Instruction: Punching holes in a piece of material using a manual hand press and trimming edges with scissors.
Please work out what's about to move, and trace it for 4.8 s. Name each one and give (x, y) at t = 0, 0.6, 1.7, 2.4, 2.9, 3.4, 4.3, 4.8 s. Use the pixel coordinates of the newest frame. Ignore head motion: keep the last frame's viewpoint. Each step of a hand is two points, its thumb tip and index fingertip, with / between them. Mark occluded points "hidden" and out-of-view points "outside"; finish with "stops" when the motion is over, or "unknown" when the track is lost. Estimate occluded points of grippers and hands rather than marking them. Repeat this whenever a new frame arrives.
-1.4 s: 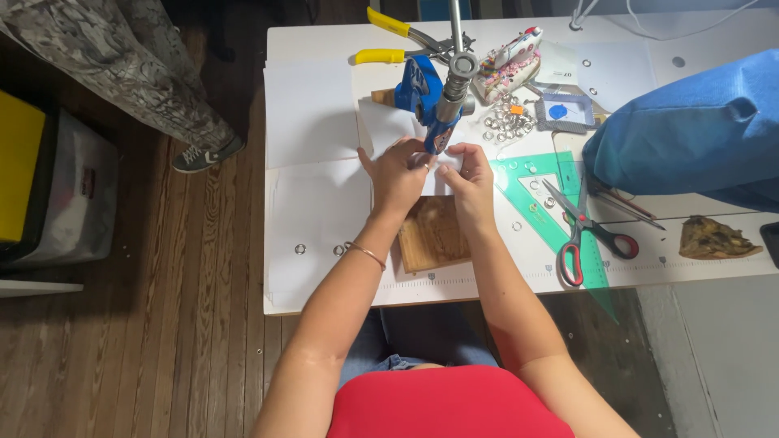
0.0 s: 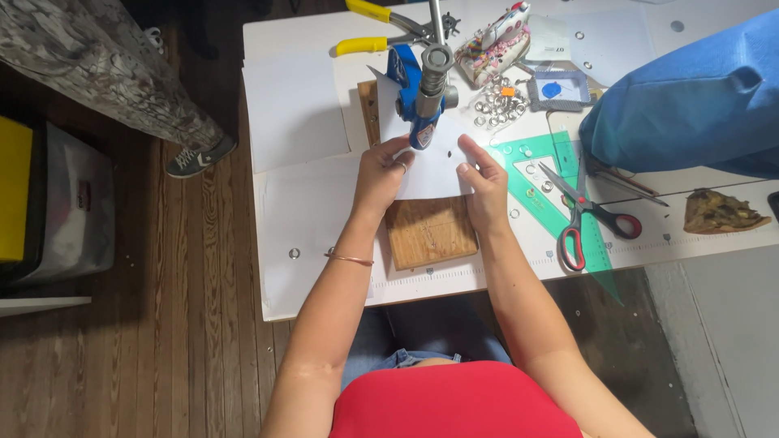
white paper sheet with punched holes: (428, 148) (428, 147) (427, 148) (427, 147) (392, 153) (394, 153) (424, 146) (428, 143)
left hand: (413, 151)/(417, 134) (412, 148)/(413, 125) (409, 147)/(417, 134) (406, 151)/(412, 136) (369, 162)/(372, 139) (370, 159)/(373, 137) (405, 151)/(408, 127) (408, 146)/(408, 126)
right hand: (460, 167)/(468, 138) (460, 158)/(471, 126) (462, 156)/(472, 125) (465, 142)/(472, 119) (430, 141)/(442, 126) (432, 141)/(448, 128) (462, 140)/(481, 127) (463, 141)/(483, 129)

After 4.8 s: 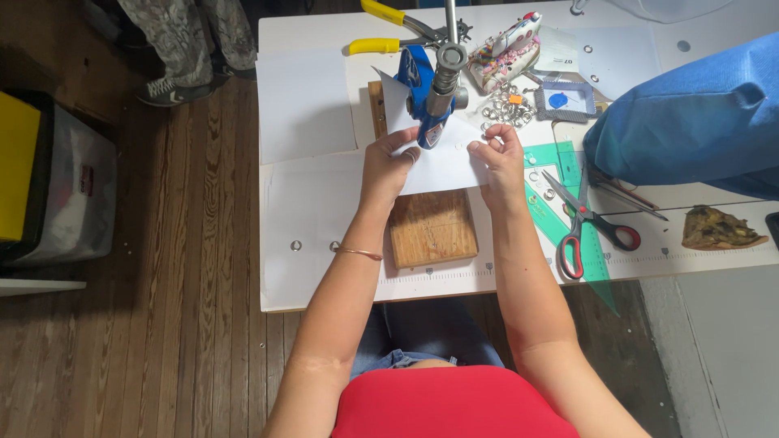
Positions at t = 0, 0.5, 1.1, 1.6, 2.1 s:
left hand: (417, 147)/(418, 128) (416, 147)/(418, 130) (424, 152)/(428, 145) (425, 156)/(425, 144) (429, 157)/(429, 151)
right hand: (470, 146)/(490, 136) (467, 146)/(487, 136) (467, 149)/(485, 139) (475, 120)/(492, 99) outside

